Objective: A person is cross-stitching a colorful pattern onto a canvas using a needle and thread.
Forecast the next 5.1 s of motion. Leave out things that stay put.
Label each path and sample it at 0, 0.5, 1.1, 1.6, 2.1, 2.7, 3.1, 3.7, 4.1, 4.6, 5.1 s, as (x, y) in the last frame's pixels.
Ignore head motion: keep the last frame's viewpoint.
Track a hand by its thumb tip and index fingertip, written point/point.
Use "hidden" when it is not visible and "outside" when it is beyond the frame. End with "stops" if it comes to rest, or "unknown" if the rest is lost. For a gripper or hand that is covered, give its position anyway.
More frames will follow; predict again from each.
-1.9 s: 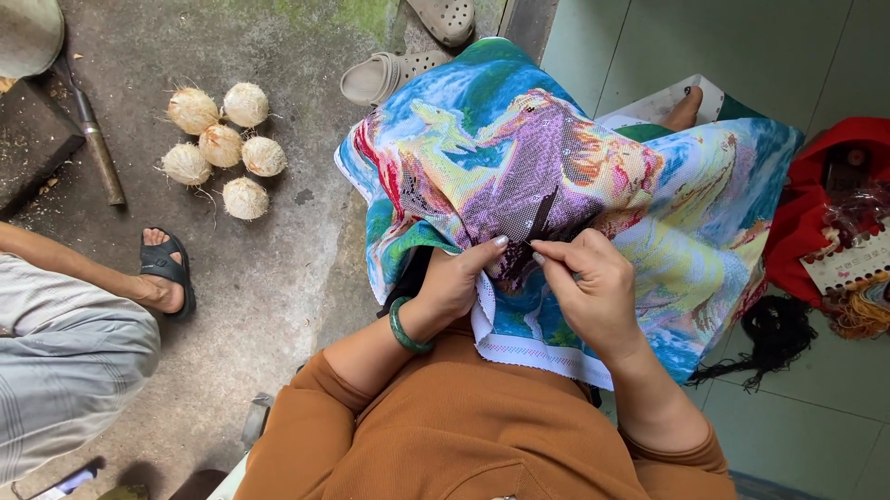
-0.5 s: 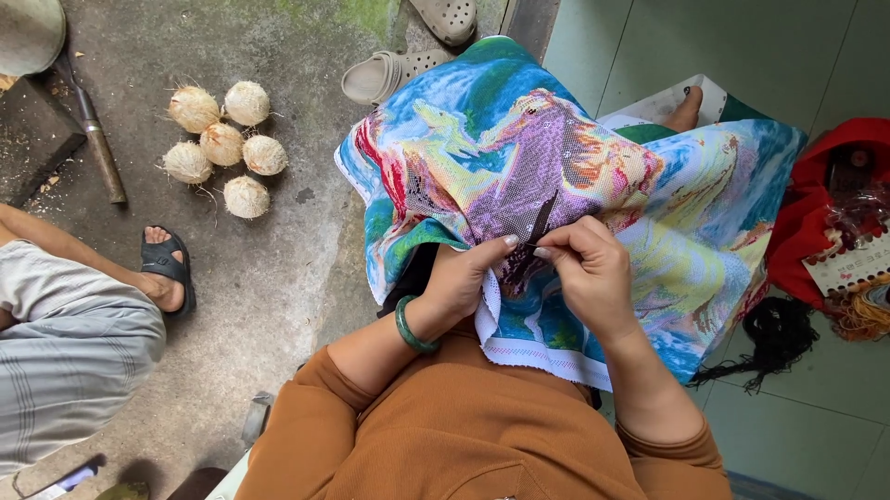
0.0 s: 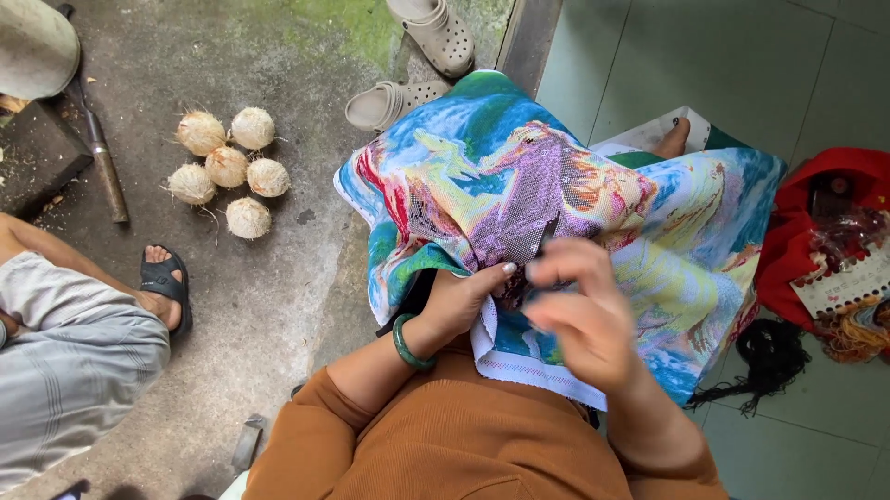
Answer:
needle with dark thread: (534, 287) (531, 274) (528, 260) (525, 261) (523, 262) (524, 261) (523, 260) (524, 259) (528, 262) (526, 260) (515, 255)
left hand: (509, 268)/(501, 264) (501, 262)/(491, 251) (520, 259)/(504, 242) (516, 261)/(504, 242) (513, 258)/(501, 236) (516, 262)/(503, 243) (515, 264)/(502, 244) (517, 261)/(503, 238) (517, 256)/(504, 236) (518, 257)/(507, 239) (499, 271)/(491, 249)

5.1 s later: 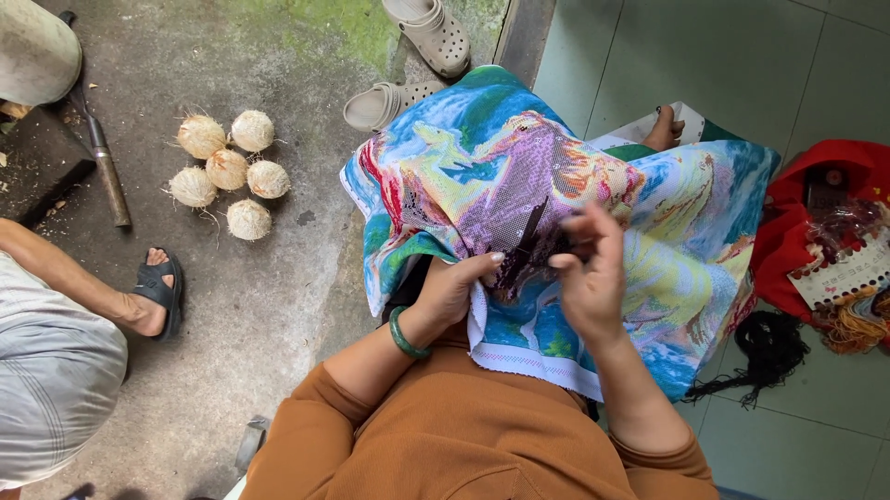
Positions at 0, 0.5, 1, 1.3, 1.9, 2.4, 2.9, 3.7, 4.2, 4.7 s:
colorful horse-pattern cross-stitch canvas: (553, 219) (537, 240) (537, 240) (537, 240) (537, 240) (537, 240) (537, 240) (537, 240) (553, 236) (553, 237)
left hand: (496, 265)/(488, 244) (405, 344)/(418, 277) (524, 279)/(574, 255) (530, 320)/(551, 320) (576, 193)/(627, 150) (550, 200)/(589, 139) (551, 212)/(588, 140) (541, 93)/(530, 87) (456, 218)/(442, 174) (419, 133)/(421, 114)
right hand: (552, 258)/(590, 208) (531, 280)/(524, 212) (476, 289)/(480, 271) (470, 317)/(489, 274) (549, 187)/(584, 146) (607, 128)/(573, 121) (608, 137)/(601, 132) (491, 149)/(499, 99) (642, 220)/(683, 191) (684, 169)/(671, 126)

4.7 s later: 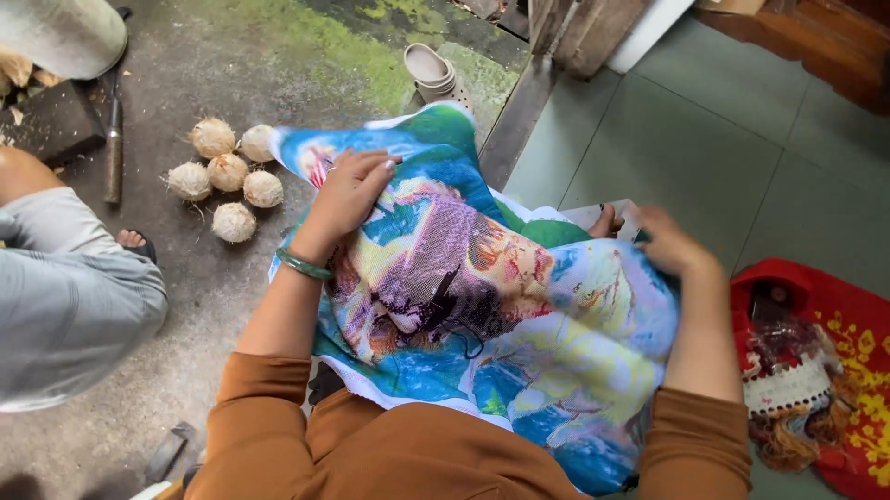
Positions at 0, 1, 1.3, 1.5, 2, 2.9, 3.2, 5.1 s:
colorful horse-pattern cross-stitch canvas: (501, 285) (522, 258) (514, 259) (504, 264) (509, 255) (493, 265) (503, 270) (492, 272)
left hand: (398, 169)/(405, 155) (392, 181)/(387, 147) (407, 240)/(399, 200) (399, 238)/(390, 200) (301, 286)/(296, 298) (439, 297)/(433, 296) (437, 302)/(434, 291) (430, 295)/(433, 288)
right hand: (639, 252)/(631, 212) (780, 177)/(801, 162) (600, 281)/(643, 258) (604, 325)/(645, 306) (580, 379)/(622, 352) (415, 397)/(399, 365) (430, 351)/(422, 337) unknown

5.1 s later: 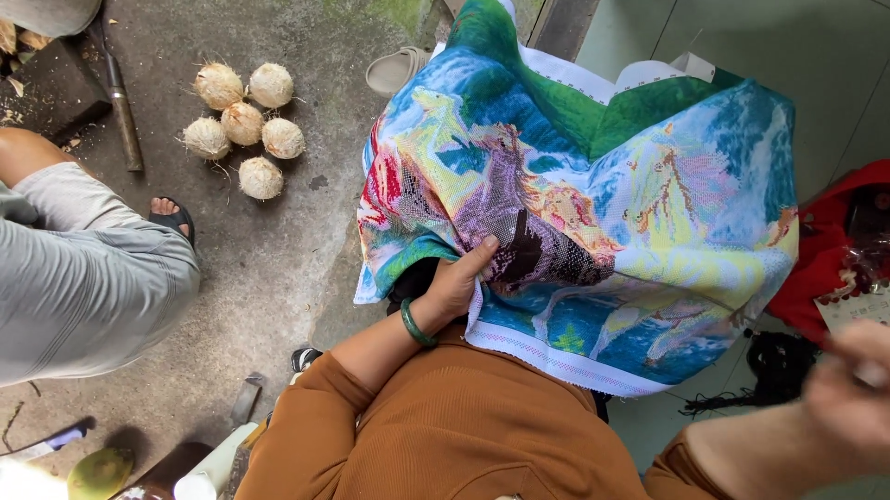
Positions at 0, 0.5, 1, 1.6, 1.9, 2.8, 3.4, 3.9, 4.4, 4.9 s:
needle with dark thread: hidden (515, 250) (512, 250) (512, 250) (513, 250) (522, 254) (511, 257) (524, 265) (870, 413) (518, 252)
left hand: (490, 248)/(491, 238) (508, 251)/(505, 233) (506, 252)/(501, 237) (506, 256)/(501, 241) (506, 257)/(501, 239) (509, 251)/(504, 242) (505, 266)/(501, 246) (511, 270)/(507, 257) (505, 256)/(512, 241) (508, 258)/(502, 237)

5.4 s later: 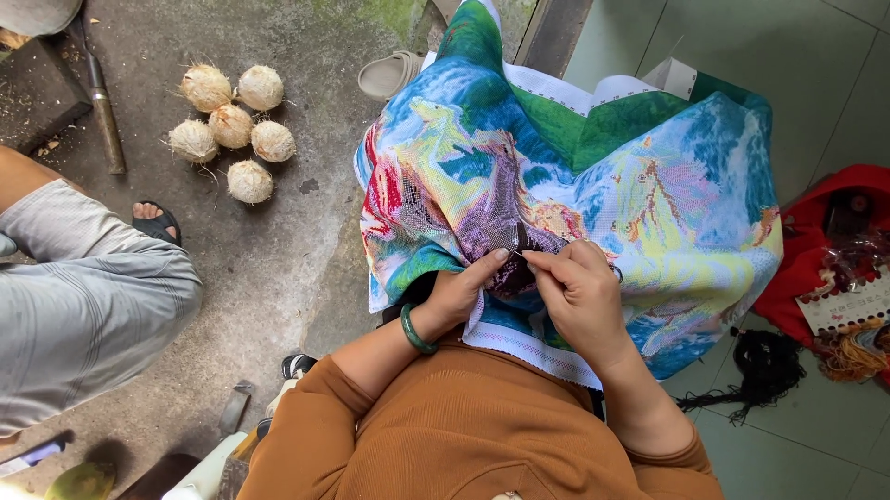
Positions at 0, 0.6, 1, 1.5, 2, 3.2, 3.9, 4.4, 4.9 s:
needle with dark thread: (519, 251) (518, 251) (523, 253) (524, 255) (523, 255) (510, 254) (641, 293) (787, 336) (525, 254)
left hand: (510, 254)/(503, 234) (511, 255)/(504, 235) (505, 257)/(501, 243) (506, 257)/(501, 243) (511, 253)/(507, 239) (509, 274)/(507, 262) (508, 264)/(508, 259) (503, 266)/(499, 253) (504, 257)/(499, 244)
right hand: (537, 261)/(525, 252) (538, 259)/(527, 252) (539, 256)/(529, 252) (536, 251)/(531, 255) (536, 251)/(530, 256) (506, 257)/(520, 233) unknown

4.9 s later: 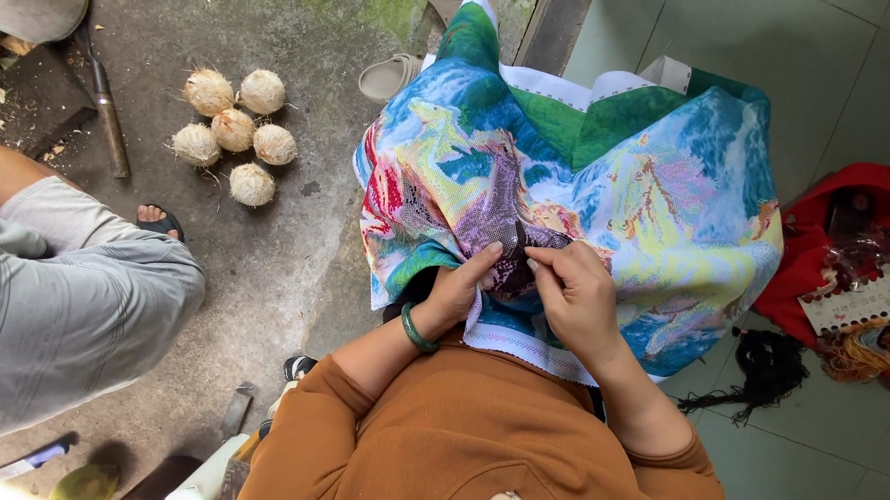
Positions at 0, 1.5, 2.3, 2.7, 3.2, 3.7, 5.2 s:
needle with dark thread: (524, 250) (522, 250) (517, 252) (501, 248) (670, 289) (851, 349) (518, 247)
right hand: (536, 261)/(528, 246) (535, 254)/(527, 250) (526, 250)/(541, 241) (498, 251)/(503, 240) (764, 326)/(738, 318) outside/(853, 340) (534, 252)/(525, 250)

